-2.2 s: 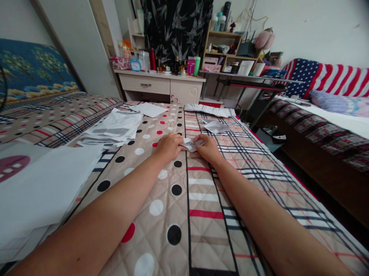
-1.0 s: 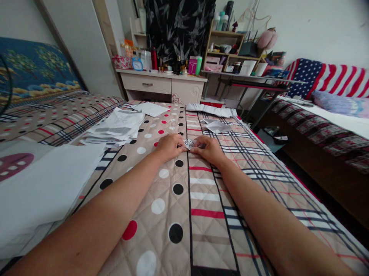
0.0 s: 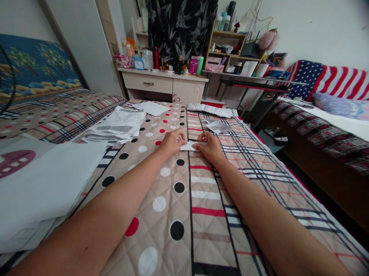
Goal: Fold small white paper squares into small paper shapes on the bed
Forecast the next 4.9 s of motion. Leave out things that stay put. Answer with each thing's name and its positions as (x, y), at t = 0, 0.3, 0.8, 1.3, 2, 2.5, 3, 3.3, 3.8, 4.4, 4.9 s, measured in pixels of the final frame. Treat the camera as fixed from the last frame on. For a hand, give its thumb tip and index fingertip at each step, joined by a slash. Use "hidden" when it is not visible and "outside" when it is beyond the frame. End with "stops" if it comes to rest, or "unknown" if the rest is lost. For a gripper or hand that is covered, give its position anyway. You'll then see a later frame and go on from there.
white folded paper boat: (190, 146) (190, 148) (191, 145) (193, 145) (194, 146) (189, 144) (187, 134) (184, 133) (185, 137) (187, 145) (182, 143)
left hand: (186, 143)/(185, 141) (184, 145)/(181, 142) (188, 145)/(188, 145) (188, 149)/(189, 148) (186, 148)/(182, 144) (175, 135)/(174, 141) (189, 140)/(189, 139) (193, 139)/(188, 140) (191, 138)/(186, 138) (183, 130)/(178, 141) (164, 121)/(167, 134)
right hand: (194, 144)/(198, 141) (195, 146)/(199, 144) (196, 144)/(195, 144) (190, 147)/(192, 143) (197, 148)/(202, 141) (201, 145)/(204, 145) (198, 136)/(203, 133) (188, 143)/(192, 143) (188, 143)/(192, 148) (186, 145)/(193, 153) (184, 149)/(188, 153)

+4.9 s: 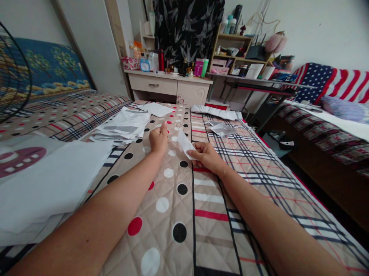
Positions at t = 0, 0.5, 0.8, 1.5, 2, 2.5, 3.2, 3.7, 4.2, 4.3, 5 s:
white folded paper boat: (186, 145) (192, 141) (193, 145) (195, 149) (192, 153) (203, 147) (198, 140) (199, 140) (194, 143) (194, 143) (228, 128)
left hand: (169, 123)/(171, 136) (194, 137)/(192, 135) (193, 139)/(195, 139) (192, 145)/(194, 131) (190, 138)/(191, 135) (199, 161)/(202, 154) (182, 141)/(189, 139) (182, 141)/(191, 139) (182, 141)/(185, 135) (181, 141)/(183, 134) (188, 141)/(190, 139)
right hand: (188, 151)/(192, 155) (188, 148)/(195, 150) (193, 143)/(195, 150) (200, 147)/(198, 146) (197, 145)/(196, 151) (208, 141)/(207, 147) (207, 145)/(205, 144) (206, 141)/(206, 139) (207, 144)/(205, 145) (206, 144)/(205, 144) (239, 131)/(239, 132)

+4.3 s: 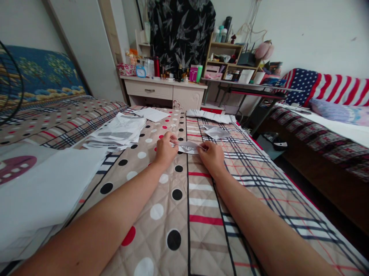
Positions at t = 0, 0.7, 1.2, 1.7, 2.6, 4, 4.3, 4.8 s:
white folded paper boat: (189, 147) (221, 130) (218, 133) (212, 133) (214, 131) (214, 132) (213, 134) (213, 136)
white folded paper boat stack: (217, 133) (217, 133) (217, 133) (216, 134) (214, 135) (215, 136) (213, 137) (212, 140)
left hand: (175, 145)/(177, 138) (183, 145)/(185, 143) (183, 146)/(185, 144) (183, 147)/(186, 146) (208, 132)/(209, 130) (204, 135)/(211, 132) (206, 133)/(209, 131) (207, 138)/(208, 131)
right hand: (200, 148)/(199, 148) (232, 134)/(232, 134) (228, 136)/(227, 136) (221, 136)/(218, 132) (225, 136)/(223, 135) (224, 127)/(219, 133) (214, 133)/(215, 136) (216, 140)/(218, 133)

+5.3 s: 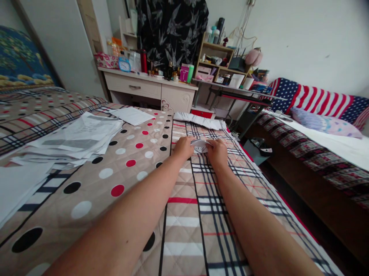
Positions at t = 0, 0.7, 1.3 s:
white folded paper boat: (199, 144) (201, 141) (204, 138)
white folded paper boat stack: (199, 150) (201, 145) (204, 142)
left hand: (193, 145)/(198, 139) (197, 144)/(196, 133) (196, 154)/(192, 143)
right hand: (209, 144)/(205, 142) (208, 141)/(207, 140) (224, 150)/(230, 143)

